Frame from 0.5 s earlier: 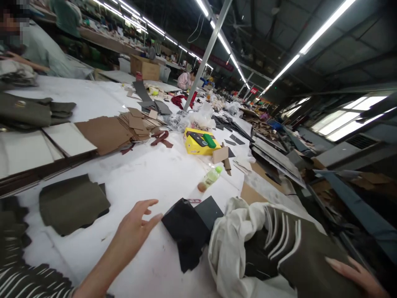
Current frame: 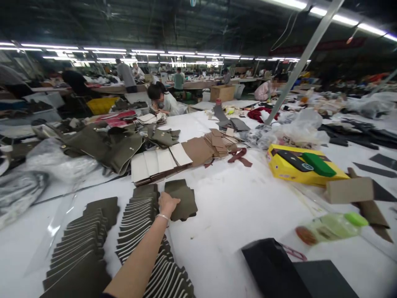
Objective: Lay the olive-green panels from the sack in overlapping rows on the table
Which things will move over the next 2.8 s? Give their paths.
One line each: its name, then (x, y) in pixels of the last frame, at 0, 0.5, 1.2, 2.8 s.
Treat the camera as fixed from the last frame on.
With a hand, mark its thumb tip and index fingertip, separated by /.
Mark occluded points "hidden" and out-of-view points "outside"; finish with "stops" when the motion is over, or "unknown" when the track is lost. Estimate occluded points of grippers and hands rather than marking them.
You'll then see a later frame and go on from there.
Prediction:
stack of olive-green panels: (181, 198) (184, 200) (186, 201) (194, 206)

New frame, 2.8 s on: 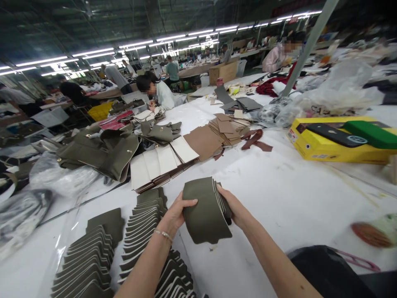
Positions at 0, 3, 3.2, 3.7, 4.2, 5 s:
bunch of olive-green panels: (84, 273) hidden hidden hidden outside outside

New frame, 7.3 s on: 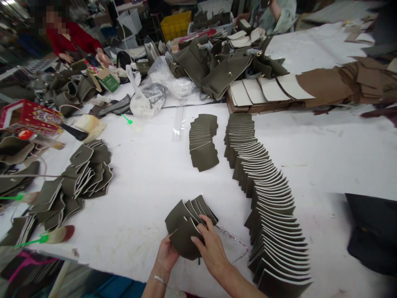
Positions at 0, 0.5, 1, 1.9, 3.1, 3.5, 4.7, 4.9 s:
bunch of olive-green panels: (189, 227) (190, 228) (189, 228) (188, 221) (206, 237) (215, 246) outside outside
left hand: (179, 235)/(180, 221) (178, 236)/(180, 222) (178, 237)/(180, 223) (184, 223)/(178, 213) (194, 238)/(196, 227) (211, 247)/(213, 241) unknown
right hand: (198, 238)/(195, 234) (200, 233)/(198, 227) (199, 233)/(198, 219) (205, 219)/(206, 207) outside/(308, 294) outside/(306, 297) unknown

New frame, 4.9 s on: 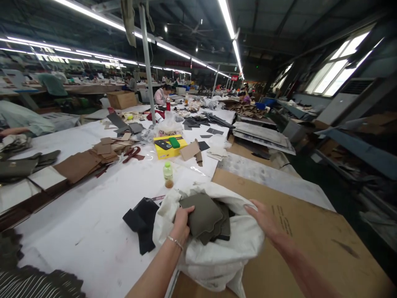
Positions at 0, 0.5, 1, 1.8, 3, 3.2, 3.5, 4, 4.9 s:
bunch of olive-green panels: (205, 218) (210, 226) (185, 226) stops
white woven sack: (211, 244) (216, 241) (185, 235) stops
left hand: (195, 207)/(192, 204) (214, 227)/(209, 218) outside outside outside outside outside outside outside
right hand: (246, 206)/(244, 207) (236, 210)/(234, 205) outside/(125, 296) outside outside outside outside outside outside

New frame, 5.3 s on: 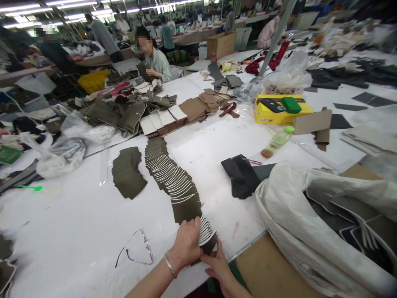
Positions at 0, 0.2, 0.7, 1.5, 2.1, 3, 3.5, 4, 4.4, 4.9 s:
bunch of olive-green panels: (204, 236) (206, 238) (204, 243) (395, 249) (363, 244) hidden hidden hidden hidden hidden
white woven sack: (329, 232) (329, 232) (329, 232) (355, 248) (371, 258) (289, 194) stops
left hand: (196, 250)/(200, 228) (197, 249)/(199, 227) (208, 237)/(203, 219) unknown
right hand: (203, 252)/(217, 237) (206, 255)/(219, 238) (235, 249)/(223, 232) outside outside unknown

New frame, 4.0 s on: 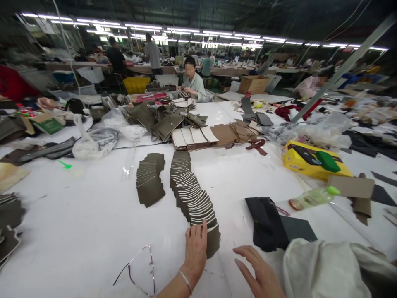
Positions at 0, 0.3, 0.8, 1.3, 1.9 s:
bunch of olive-green panels: (207, 232) (207, 232) (207, 232) (207, 232) (213, 226)
left hand: (200, 241)/(205, 221) (203, 239)/(208, 224) (206, 236)/(210, 215) (208, 234)/(207, 211) (209, 235)/(210, 210)
right hand: (240, 261)/(235, 254) (240, 248)/(235, 243) (240, 244)/(235, 241) (239, 240)/(233, 238) (228, 234)/(227, 214)

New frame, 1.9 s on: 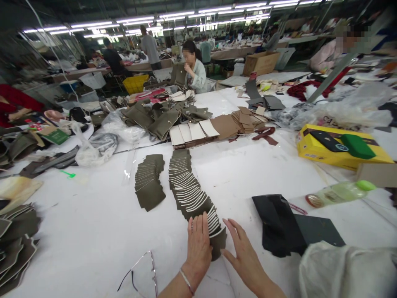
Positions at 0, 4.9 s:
bunch of olive-green panels: (194, 201) (205, 210)
left hand: (206, 245)/(206, 216) (201, 218)/(201, 204)

